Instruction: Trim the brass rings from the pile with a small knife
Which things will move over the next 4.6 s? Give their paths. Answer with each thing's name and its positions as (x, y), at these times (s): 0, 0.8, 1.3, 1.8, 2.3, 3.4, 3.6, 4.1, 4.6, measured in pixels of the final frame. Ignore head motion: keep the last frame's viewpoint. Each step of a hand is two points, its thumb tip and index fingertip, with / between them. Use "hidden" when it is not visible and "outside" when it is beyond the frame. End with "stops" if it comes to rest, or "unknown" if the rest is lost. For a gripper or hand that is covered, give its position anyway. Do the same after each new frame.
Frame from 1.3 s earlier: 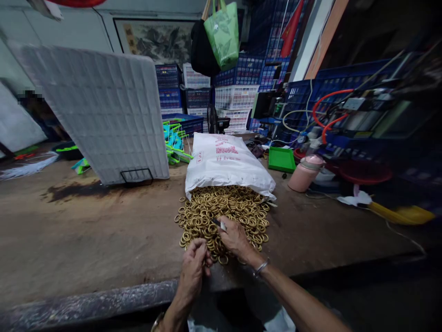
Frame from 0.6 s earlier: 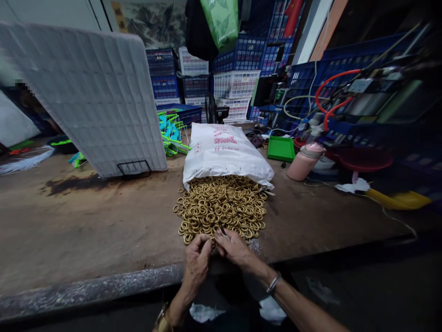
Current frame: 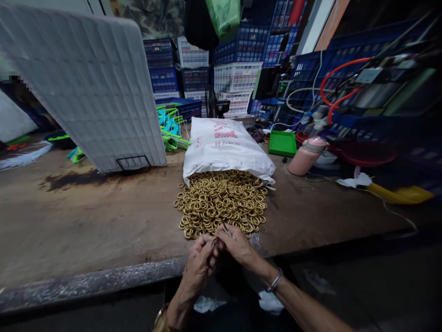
small knife with white-wrapped handle: (227, 230) (227, 231) (207, 213) (217, 229) (230, 238) (228, 255) (227, 258) stops
brass ring: (215, 240) (221, 252) (201, 270) hidden hidden hidden hidden hidden hidden
brass ring: hidden hidden hidden hidden (217, 245) (222, 252) stops
left hand: (213, 240)/(214, 248) (216, 253)/(216, 261) (204, 246)/(208, 247) (207, 232)/(208, 233) (217, 245)/(218, 254) (227, 253)/(223, 261) (225, 254)/(222, 261) (225, 256)/(224, 265) (224, 259)/(222, 268)
right hand: (218, 231)/(220, 241) (234, 236)/(227, 233) (217, 213)/(213, 211) (220, 231)/(214, 231) (219, 236)/(224, 247) (237, 262)/(227, 256) stops

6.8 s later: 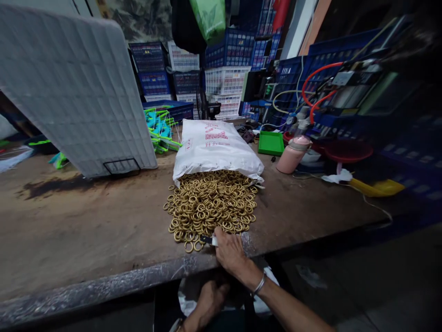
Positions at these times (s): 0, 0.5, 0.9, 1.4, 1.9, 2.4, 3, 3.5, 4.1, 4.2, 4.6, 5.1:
small knife with white-wrapped handle: (211, 240) (218, 255) (222, 252) (221, 251) (215, 263) (213, 263) (205, 249) (211, 237) (226, 233) (227, 232) (229, 232) (223, 236)
brass ring: hidden (208, 254) (210, 255) (210, 256) (207, 255) (204, 259) (195, 269) (193, 269) hidden hidden hidden hidden
left hand: (233, 284)/(234, 289) (209, 256)/(208, 256) (211, 257)/(212, 264) (209, 256)/(211, 265) (205, 258)/(205, 261) (206, 261)/(205, 268) (196, 271)/(200, 278) (191, 259)/(197, 264) (210, 249)/(213, 240) (211, 249)/(216, 240) (211, 242)/(215, 241) (216, 236)/(215, 243)
right hand: (220, 242)/(216, 237) (225, 258)/(216, 251) (212, 248)/(217, 259) (212, 251)/(216, 261) (222, 268)/(213, 263) (222, 265)/(214, 260) (213, 250)/(207, 243) (214, 239)/(210, 239) (217, 237)/(222, 245) (217, 237)/(222, 244) (219, 231)/(219, 233) (215, 232)/(219, 242)

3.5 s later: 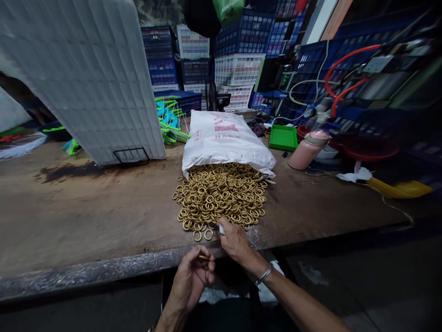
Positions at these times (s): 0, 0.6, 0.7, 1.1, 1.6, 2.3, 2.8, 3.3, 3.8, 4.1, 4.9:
small knife with white-wrapped handle: (220, 228) (236, 225) (237, 224) (239, 224) (232, 228) (235, 224) (224, 239) (233, 226) (230, 232) (227, 235) (227, 237)
brass ring: hidden (223, 237) (224, 236) (222, 230) (223, 231) (224, 234) (223, 235) (220, 238) (218, 243) (216, 241) (215, 250)
left hand: (201, 248)/(206, 253) (219, 239)/(222, 231) (220, 239)/(225, 232) (221, 232)/(224, 232) (226, 227)/(224, 234) (224, 233)/(224, 239) (225, 237)/(221, 242) (219, 240)/(219, 246) (214, 239)/(212, 246) (216, 240)/(215, 242) (215, 249)/(215, 250)
right hand: (222, 230)/(219, 230) (226, 229)/(231, 237) (227, 228)/(231, 236) (229, 222)/(228, 225) (224, 224)/(228, 234) (227, 223)/(225, 231) (231, 244)/(223, 239) (226, 228)/(224, 237) (219, 235)/(218, 240) (219, 235)/(219, 241) (217, 236)/(216, 245)

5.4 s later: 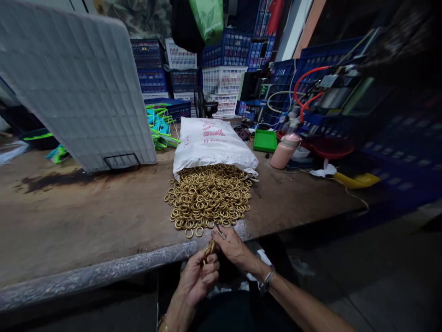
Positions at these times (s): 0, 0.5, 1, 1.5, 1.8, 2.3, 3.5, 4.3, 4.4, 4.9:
small knife with white-wrapped handle: (221, 232) (217, 248) (218, 237) (208, 228) (218, 225) (225, 230) (215, 241) (202, 224) (204, 224) (224, 216)
brass ring: (211, 246) (211, 244) (215, 258) (217, 270) hidden hidden hidden hidden hidden hidden
brass ring: hidden hidden hidden hidden hidden (214, 236) (211, 235) (201, 249) (199, 251) hidden
left hand: (210, 248)/(208, 251) (209, 246)/(208, 250) (213, 258)/(210, 261) (216, 269)/(220, 268) (214, 252)/(213, 263) (212, 232)/(212, 240) (212, 236)/(209, 244) (200, 244)/(203, 240) (198, 241)/(200, 242) (204, 228)/(202, 228)
right hand: (212, 232)/(214, 243) (226, 252)/(216, 249) (228, 242)/(220, 239) (216, 229)/(213, 227) (219, 228)/(216, 227) (216, 230)/(219, 238) (222, 248)/(214, 242) (208, 228)/(205, 223) (210, 227)/(206, 223) (215, 216)/(215, 223)

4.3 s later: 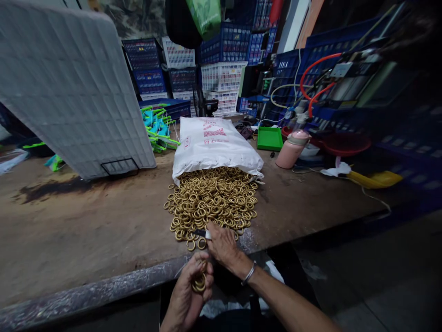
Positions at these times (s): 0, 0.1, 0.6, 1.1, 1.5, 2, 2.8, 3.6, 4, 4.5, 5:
small knife with white-wrapped handle: (204, 233) (206, 233) (228, 226) (225, 230) (224, 235) (225, 231) (224, 232) (213, 221) (212, 225) (217, 229) (223, 225)
left hand: (202, 260)/(206, 255) (200, 257)/(203, 257) (206, 241)/(204, 241) (215, 244)/(219, 244) (218, 243)/(219, 246) (215, 240)/(215, 252) (214, 247)/(215, 257) (200, 237)/(206, 245) (206, 244)/(205, 244) (208, 232)/(207, 231) (211, 233)/(211, 235)
right hand: (211, 238)/(208, 232) (213, 237)/(209, 232) (218, 226)/(218, 233) (216, 235)/(217, 239) (215, 235)/(220, 242) (216, 230)/(220, 240) (229, 237)/(222, 234) (220, 225)/(217, 222) (218, 228)/(215, 226) (213, 231)/(215, 235) (213, 226)/(218, 238)

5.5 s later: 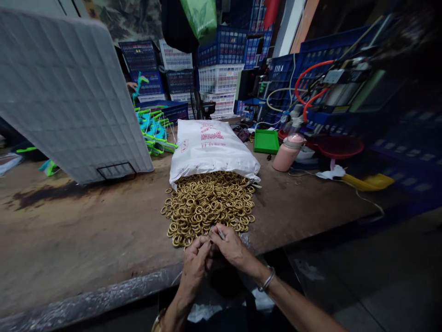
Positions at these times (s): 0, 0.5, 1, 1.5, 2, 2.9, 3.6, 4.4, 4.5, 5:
small knife with white-wrapped handle: (221, 233) (223, 235) (214, 246) (214, 247) (208, 244) (208, 241) (217, 244) (214, 251) (213, 251) (213, 242)
brass ring: hidden hidden hidden hidden hidden (199, 252) (207, 250) (206, 248) (206, 247) (207, 263)
left hand: (211, 240)/(211, 247) (209, 243)/(209, 250) (210, 246)/(210, 256) (225, 283)/(224, 293) unknown
right hand: (210, 232)/(214, 240) (215, 233)/(216, 242) (225, 246)/(216, 242) (221, 250)/(214, 244) (214, 248)/(211, 243) (215, 246)/(210, 241) (209, 243)/(214, 253) (221, 257)/(212, 255) (221, 257)/(212, 254) (222, 249)/(216, 243)

